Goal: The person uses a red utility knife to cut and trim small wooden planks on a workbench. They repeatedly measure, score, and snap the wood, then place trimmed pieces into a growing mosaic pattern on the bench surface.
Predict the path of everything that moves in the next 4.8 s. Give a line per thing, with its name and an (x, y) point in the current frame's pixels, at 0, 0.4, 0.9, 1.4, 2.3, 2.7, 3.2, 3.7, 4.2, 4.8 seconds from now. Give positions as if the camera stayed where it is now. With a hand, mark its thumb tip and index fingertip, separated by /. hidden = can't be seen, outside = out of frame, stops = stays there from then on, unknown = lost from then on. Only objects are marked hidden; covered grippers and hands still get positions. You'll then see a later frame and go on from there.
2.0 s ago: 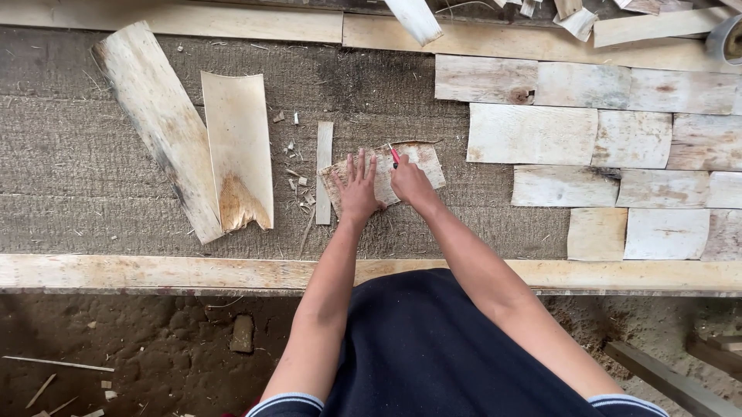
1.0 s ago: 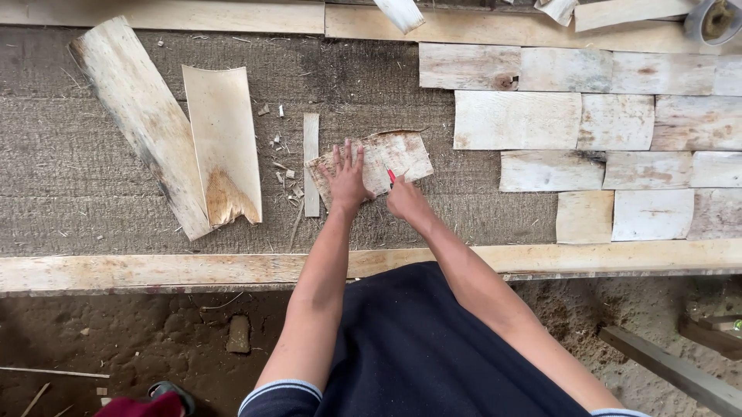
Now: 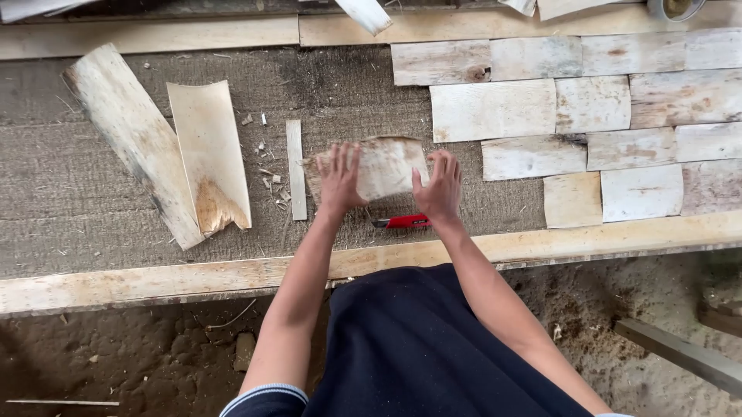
brown-speckled rectangular veneer piece: (362, 171) (380, 190) (376, 216) (376, 217) (357, 167) (351, 154) (356, 155) (354, 160) (359, 173) (371, 205)
left hand: (367, 207)/(357, 147) (387, 219)/(386, 159) (398, 167)/(381, 185) (399, 168)/(385, 184) (371, 178)/(375, 164) (354, 176)/(368, 150) (365, 177)/(375, 142) (351, 188)/(372, 148) (371, 148)/(369, 132) (400, 147)/(383, 170)
right hand: (416, 169)/(427, 160) (409, 152)/(423, 161) (405, 172)/(413, 192) (408, 174)/(416, 191) (406, 166)/(401, 165) (410, 161)/(400, 153) (409, 166)/(402, 148) (421, 147)/(436, 128) (430, 146)/(422, 137) (396, 147)/(403, 167)

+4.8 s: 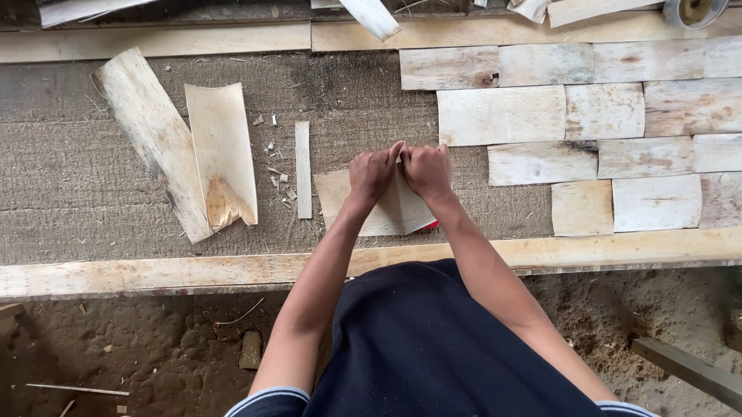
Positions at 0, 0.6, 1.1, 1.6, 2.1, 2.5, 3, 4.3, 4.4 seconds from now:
red utility knife: (431, 226) (431, 226) (431, 226) (431, 226) (431, 226) (431, 226) (431, 226) (308, 133) (307, 131)
brown-speckled rectangular veneer piece: (373, 203) (372, 204) (385, 207) (387, 202) (392, 191) (400, 164) (358, 168) (343, 159) (342, 159)
left hand: (403, 146)/(386, 168) (400, 139)/(388, 171) (389, 138)/(395, 171) (379, 137)/(391, 168) (379, 134)/(393, 132) (385, 182)/(388, 170) (344, 159)/(344, 143) (358, 198)/(346, 148) (358, 199)/(348, 151)
right hand: (399, 145)/(406, 166) (398, 146)/(406, 170) (399, 145)/(410, 173) (407, 137)/(409, 168) (410, 135)/(411, 167) (421, 141)/(414, 165) (422, 157)/(414, 168) (368, 185)/(380, 187) (367, 185)/(378, 187)

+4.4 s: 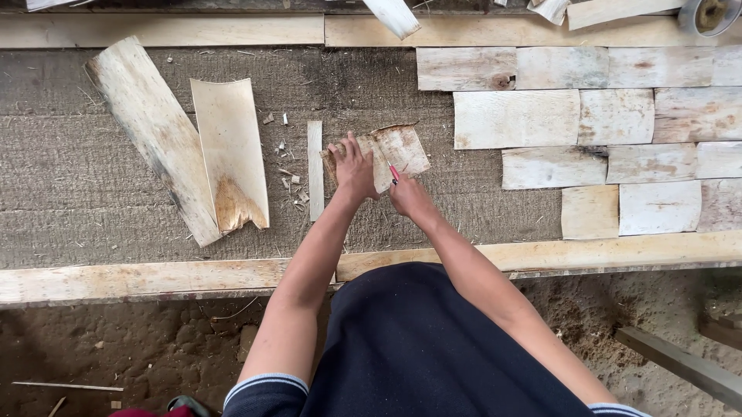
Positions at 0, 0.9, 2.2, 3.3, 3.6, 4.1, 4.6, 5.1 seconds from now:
red utility knife: (395, 175) (396, 189) (399, 197) (376, 158) (375, 152) (379, 160) (392, 183) (383, 155)
brown-speckled rectangular veneer piece: (362, 163) (361, 170) (361, 175) stops
right hand: (388, 191)/(398, 192) (388, 201)/(397, 204) (394, 213)/(403, 215) (373, 170)/(387, 175) (374, 168)/(386, 173) (369, 177)/(383, 180) (380, 199)/(392, 206) (376, 167)/(388, 172)

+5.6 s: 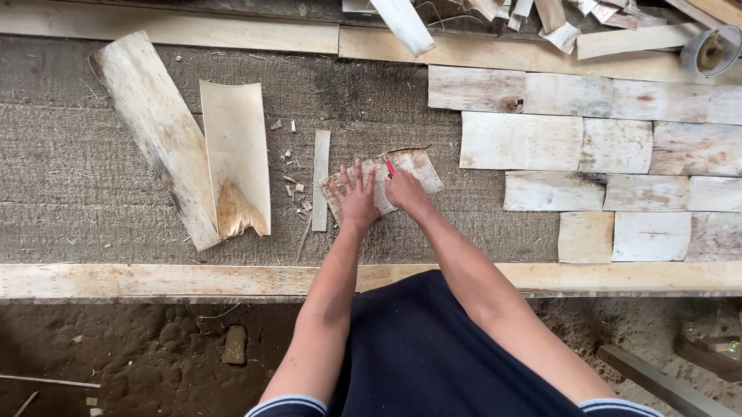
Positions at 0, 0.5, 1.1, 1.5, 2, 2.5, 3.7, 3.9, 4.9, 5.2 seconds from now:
red utility knife: (390, 168) (407, 199) (424, 229) (430, 233) stops
brown-speckled rectangular veneer piece: (364, 189) (363, 190) (364, 196) (354, 185) (359, 200) (399, 233) (479, 224) (480, 232) (528, 240) (532, 239)
small bark-edged veneer offcut: hidden (418, 172) (418, 172) (414, 171) (361, 183) (308, 196) stops
left hand: (373, 214)/(373, 170) (379, 215)/(372, 169) (360, 170)/(358, 170) (319, 184)/(307, 162) (317, 192)/(304, 173) (366, 212)/(371, 193) (457, 244)/(442, 220) (445, 243)/(443, 237) (497, 251)/(492, 237) (499, 253)/(494, 243)
right hand: (381, 183)/(392, 187) (398, 213)/(407, 217) (426, 212)/(439, 202) (416, 193)/(443, 167) (395, 166)/(385, 164) (422, 207)/(423, 205) (509, 240)/(513, 225) (509, 251)/(515, 238) (562, 249)/(560, 240) (569, 249)/(564, 242)

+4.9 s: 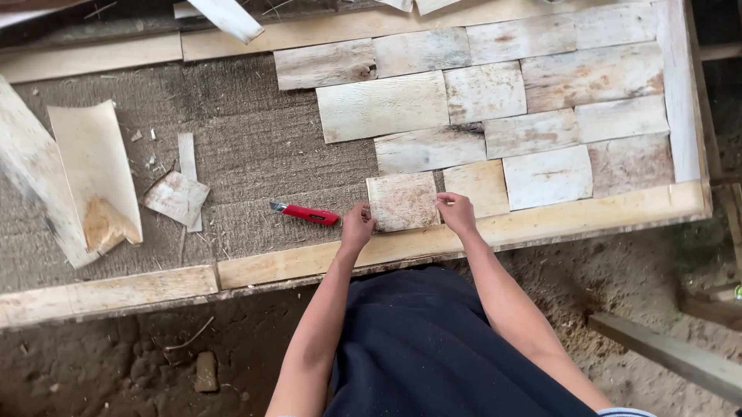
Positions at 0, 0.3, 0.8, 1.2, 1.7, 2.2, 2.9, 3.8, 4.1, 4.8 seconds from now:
brown-speckled rectangular veneer piece: (403, 202) (405, 200) (408, 199) (411, 198) (368, 183) (301, 163) (280, 122) stops
left hand: (374, 219)/(369, 206) (378, 221)/(372, 211) (381, 220)/(376, 211) (383, 218)/(376, 209) (343, 204)/(333, 195) (269, 182)/(263, 172) (261, 151)/(237, 127) (268, 150)/(245, 128) stops
right hand: (436, 205)/(436, 196) (439, 202)/(437, 197) (443, 198)/(442, 194) (444, 198)/(443, 195) (403, 184)/(404, 171) (334, 169)/(336, 154) (318, 149)/(319, 146) (315, 147)/(318, 137) stops

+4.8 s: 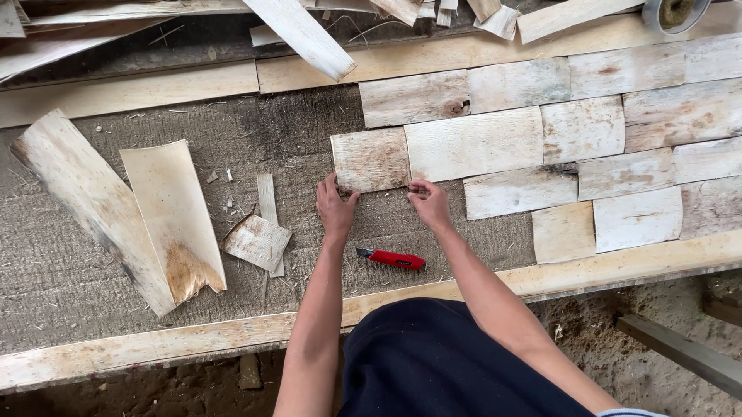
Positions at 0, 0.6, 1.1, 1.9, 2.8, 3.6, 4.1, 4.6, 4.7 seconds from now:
red utility knife: (394, 258) (394, 258) (394, 258) (394, 258) (384, 255) (391, 245) (390, 248) (382, 248) (384, 255)
small bark-edged veneer offcut: (257, 242) (257, 242) (257, 242) (257, 242) (264, 233) (310, 208) hidden hidden hidden
curved pale veneer sheet with brown broken end: (173, 219) (173, 219) (173, 219) (173, 219) (173, 219) (173, 219) (173, 219) (179, 187) (218, 181)
left hand: (358, 195)/(335, 174) (363, 193)/(336, 165) (364, 191)/(334, 164) (330, 204)/(315, 190) (273, 255)/(227, 232) (286, 213)/(287, 212) (228, 244)/(194, 240) (201, 251)/(195, 232) (232, 257)/(227, 234)
right hand: (409, 197)/(411, 183) (386, 179)/(384, 126) (395, 184)/(385, 127) (372, 230)/(380, 222) (380, 271)/(384, 255) (380, 259)/(386, 251) (380, 260)/(383, 253) (364, 255)/(367, 260) (356, 257)/(361, 255)

